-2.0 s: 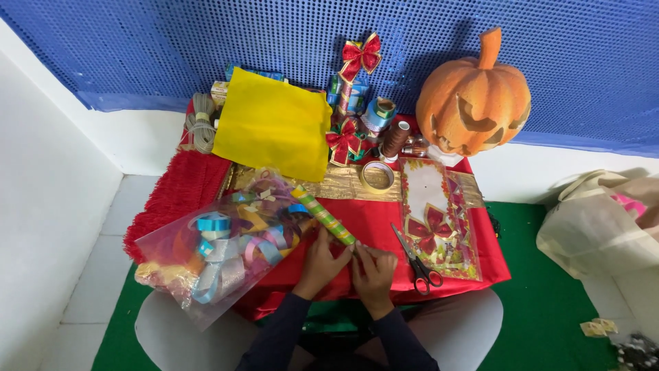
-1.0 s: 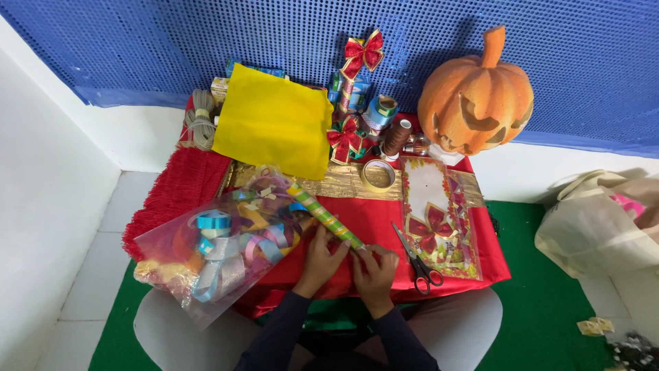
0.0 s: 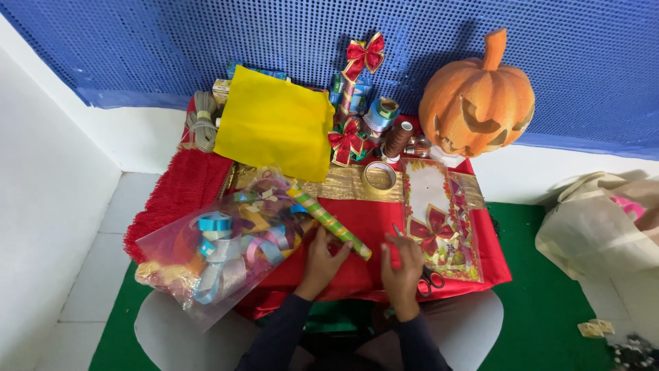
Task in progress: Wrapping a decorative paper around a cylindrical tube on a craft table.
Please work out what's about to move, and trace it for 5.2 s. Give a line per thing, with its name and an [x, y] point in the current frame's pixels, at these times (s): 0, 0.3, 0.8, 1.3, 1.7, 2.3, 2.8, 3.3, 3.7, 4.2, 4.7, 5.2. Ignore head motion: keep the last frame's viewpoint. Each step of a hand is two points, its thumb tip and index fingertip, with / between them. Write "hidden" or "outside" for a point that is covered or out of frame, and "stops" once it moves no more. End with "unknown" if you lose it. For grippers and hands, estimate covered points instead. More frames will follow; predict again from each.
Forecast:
green and yellow striped tube: [331, 223] [333, 222] [332, 223] [331, 223] [330, 222] [319, 227] [319, 228] [317, 232] [318, 232] [318, 233] stops
left hand: [350, 243]/[335, 222] [353, 244]/[336, 221] [353, 244]/[333, 219] [353, 245]/[334, 220] [352, 244]/[334, 222] [347, 240]/[328, 228] [347, 241]/[329, 229] [346, 241]/[335, 240] [347, 242]/[333, 237] [346, 242]/[331, 233] stops
right hand: [386, 245]/[387, 238] [412, 239]/[414, 240] [404, 235]/[408, 237] [403, 236]/[406, 237] [405, 228]/[407, 228] [367, 257]/[360, 250] [368, 248]/[366, 249] [360, 248]/[356, 249] [359, 247]/[355, 248] [359, 245]/[354, 246] [356, 243]/[353, 245] [353, 240]/[352, 245]

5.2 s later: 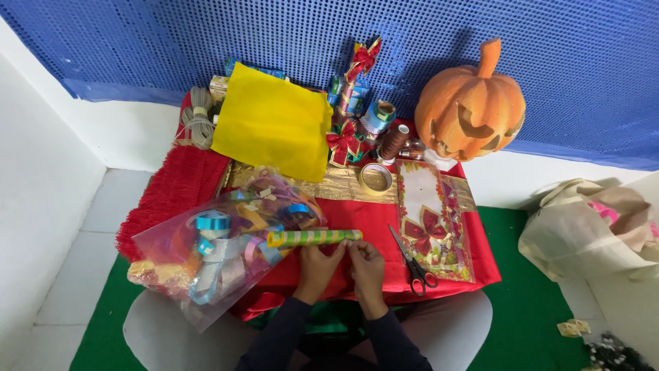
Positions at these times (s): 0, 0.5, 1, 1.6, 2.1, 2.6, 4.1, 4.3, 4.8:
green and yellow striped tube: [314, 237] [311, 238] [310, 237] [311, 238] [312, 239] [313, 244] [316, 237] [317, 236] [333, 214]
right hand: [349, 240]/[348, 245] [349, 241]/[355, 248] [350, 243]/[356, 251] [348, 243]/[357, 251] [352, 243]/[357, 251] [354, 243]/[359, 251] [351, 248]/[360, 240] [350, 249]/[360, 240] [343, 253]/[351, 238]

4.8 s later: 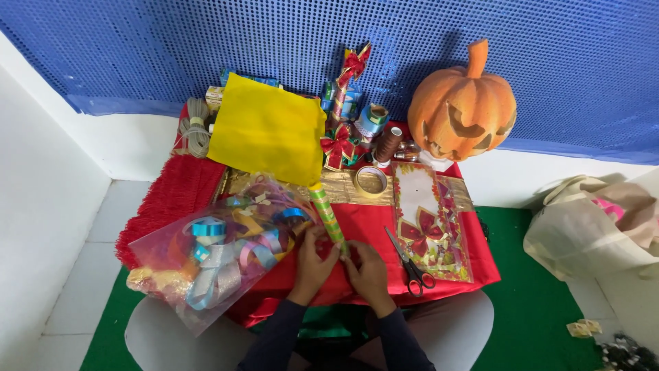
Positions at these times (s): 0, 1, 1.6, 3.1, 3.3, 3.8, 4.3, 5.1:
green and yellow striped tube: [328, 217] [333, 213] [334, 214] [350, 218] [351, 218] [350, 220] [346, 221] [360, 272]
left hand: [338, 244]/[325, 229] [341, 244]/[327, 231] [345, 246]/[326, 232] [341, 249]/[334, 234] [341, 250]/[335, 234] [340, 249]/[333, 235] [343, 249]/[330, 236] [354, 300]/[357, 294]
right hand: [340, 256]/[348, 240] [340, 262]/[342, 249] [339, 262]/[341, 252] [340, 261]/[343, 247] [340, 261]/[343, 247] [342, 259]/[342, 246] [344, 256]/[343, 245] [390, 260]/[388, 241]

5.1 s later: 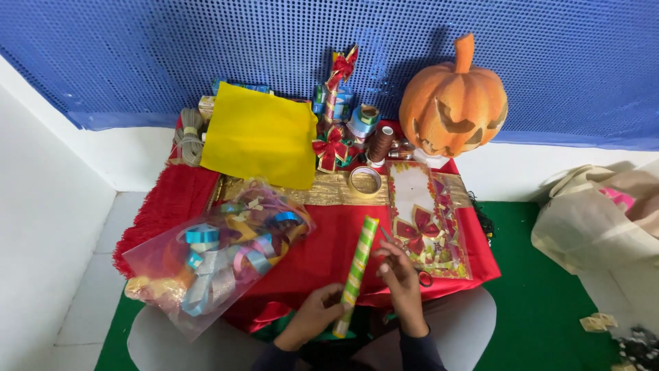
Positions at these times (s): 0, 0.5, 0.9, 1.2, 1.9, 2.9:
green and yellow striped tube: [355, 276] [359, 289] [357, 289] [351, 288] [345, 219] [325, 187]
decorated tube with red bow: [335, 85] [335, 85] [335, 85] [335, 85] [335, 85] [323, 72]
left hand: [350, 304]/[354, 298] [346, 312]/[367, 309] [353, 311]/[366, 292] [353, 288]/[356, 282] [348, 223]/[348, 214] [325, 183]/[327, 182]
right hand: [383, 263]/[382, 244] [373, 269]/[368, 256] [363, 277]/[362, 257] [358, 276]/[356, 260] [363, 212]/[360, 196] [331, 73]/[328, 61]

